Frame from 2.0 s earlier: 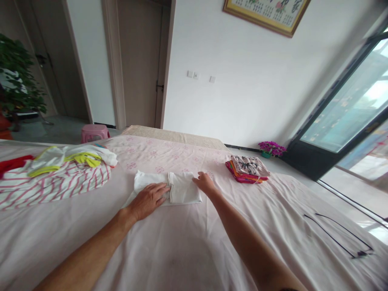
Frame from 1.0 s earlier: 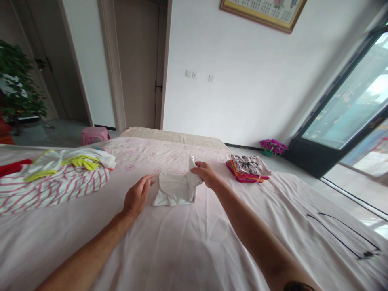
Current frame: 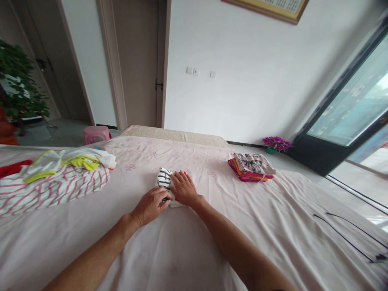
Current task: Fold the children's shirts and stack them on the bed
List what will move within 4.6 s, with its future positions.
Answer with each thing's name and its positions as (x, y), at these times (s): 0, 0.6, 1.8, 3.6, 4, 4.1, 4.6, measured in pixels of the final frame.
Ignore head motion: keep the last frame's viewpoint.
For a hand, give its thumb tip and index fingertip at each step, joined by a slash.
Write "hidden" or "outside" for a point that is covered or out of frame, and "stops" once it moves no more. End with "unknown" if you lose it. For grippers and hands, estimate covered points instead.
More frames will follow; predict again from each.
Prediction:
white shirt with CHINA print: (169, 184) (171, 187) (182, 187) (196, 198) (226, 167) (234, 159) (257, 160)
left hand: (170, 199)/(171, 201) (162, 176)/(164, 166) (179, 191)/(174, 179) (189, 203)/(187, 197) (187, 201)/(186, 197) (188, 200)/(185, 198) (189, 201)/(186, 202)
right hand: (170, 186)/(171, 175) (182, 198)/(187, 182) (186, 190)/(191, 177) (202, 194)/(197, 193) unknown

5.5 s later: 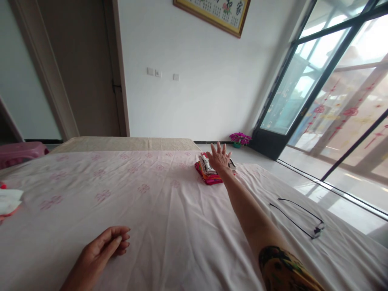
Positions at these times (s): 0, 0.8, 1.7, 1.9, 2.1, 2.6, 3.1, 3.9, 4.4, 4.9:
left hand: (126, 237)/(125, 231) (120, 233)/(121, 230) outside outside outside (51, 245)/(67, 232) outside/(7, 241) (92, 290)/outside (22, 266)/(57, 244) (2, 175)/(47, 161)
right hand: (209, 154)/(212, 147) (196, 176)/(194, 170) (166, 209)/(165, 199) (167, 208)/(166, 198) (167, 208)/(166, 199) (168, 208)/(167, 200) (168, 208)/(166, 200) (124, 218)/(107, 204) (161, 169)/(158, 170) (173, 142)/(167, 135)

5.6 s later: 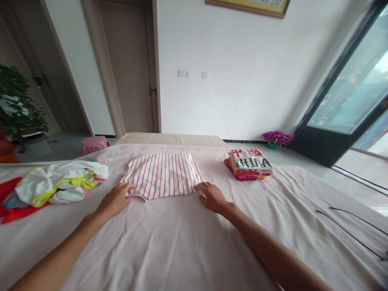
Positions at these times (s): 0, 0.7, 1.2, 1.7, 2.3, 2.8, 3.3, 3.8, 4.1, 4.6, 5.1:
red-and-white striped shirt: (162, 175) (166, 198) (166, 200) (169, 199) (167, 200) (171, 198) (171, 199) (173, 200) (173, 199) (170, 201) (166, 202)
left hand: (127, 196)/(134, 188) (107, 227)/(116, 231) (162, 190)/(163, 183) (143, 193)/(141, 183) (162, 202)/(160, 191) (142, 211)/(142, 196) (137, 215)/(138, 200) (137, 214)/(138, 201) (137, 213)/(138, 201) stops
right hand: (202, 196)/(194, 189) (229, 217)/(216, 216) (166, 198)/(168, 186) (203, 189)/(207, 180) (176, 207)/(181, 192) (216, 203)/(217, 192) (218, 201)/(217, 194) (219, 200)/(217, 194) (224, 204)/(220, 194) (231, 233)/(220, 207) (220, 216)/(213, 200)

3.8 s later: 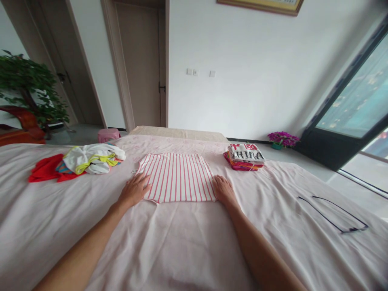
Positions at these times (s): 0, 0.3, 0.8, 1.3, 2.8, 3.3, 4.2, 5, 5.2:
left hand: (149, 185)/(150, 177) (149, 184)/(150, 177) (148, 185)/(150, 178) (148, 185)/(150, 179) (148, 185)/(151, 179) (148, 185)/(151, 180) (154, 193)/(158, 183) (129, 197)/(137, 195) (128, 194)/(135, 194)
right hand: (214, 181)/(213, 178) (218, 184)/(216, 177) (221, 203)/(215, 186) (213, 189)/(209, 179) (207, 196)/(209, 194) (208, 195)/(215, 194) (204, 184)/(203, 174) (208, 198)/(204, 197) (212, 194)/(207, 196)

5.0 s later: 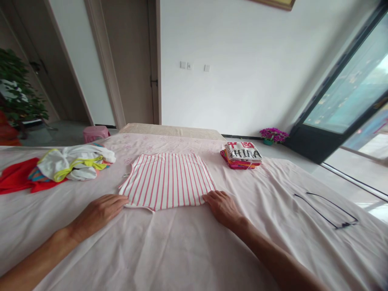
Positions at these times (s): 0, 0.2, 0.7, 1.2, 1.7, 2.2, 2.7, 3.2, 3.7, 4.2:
left hand: (120, 207)/(129, 203) (119, 204)/(126, 203) (128, 184)/(130, 185) (135, 182)/(139, 178) (161, 194)/(165, 181) (144, 192)/(144, 179) (165, 186)/(165, 175) (157, 185)/(159, 175) (144, 167)/(146, 166) (141, 164)/(140, 160)
right hand: (208, 202)/(204, 201) (212, 198)/(207, 200) (210, 181)/(206, 183) (200, 178)/(193, 171) (176, 191)/(177, 178) (200, 183)/(202, 173) (185, 183)/(186, 171) (192, 179)/(192, 169) (199, 163)/(198, 165) (196, 158)/(193, 158)

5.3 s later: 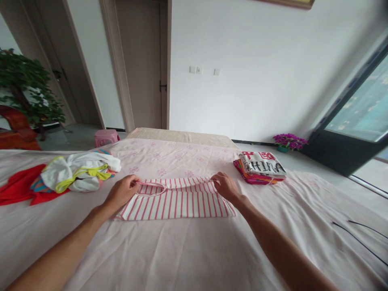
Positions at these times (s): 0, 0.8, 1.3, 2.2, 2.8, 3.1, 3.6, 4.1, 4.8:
red-and-white striped shirt: (178, 199) (178, 200) (179, 202) (181, 200) (182, 201) (182, 201) (177, 201) (162, 202) (160, 203)
left hand: (138, 186)/(139, 185) (135, 192)/(136, 194) (140, 186)/(147, 189) (159, 200)/(159, 186) (152, 201)/(152, 189) (149, 198)/(150, 190) (144, 197)/(149, 190) (140, 196)/(147, 190) (155, 200)/(165, 189)
right hand: (216, 182)/(211, 182) (221, 194)/(214, 194) (222, 184)/(213, 181) (211, 191)/(214, 182) (219, 187)/(223, 184) (215, 190)/(224, 189) (213, 192)/(213, 191) (175, 185)/(176, 182) (171, 193)/(170, 183)

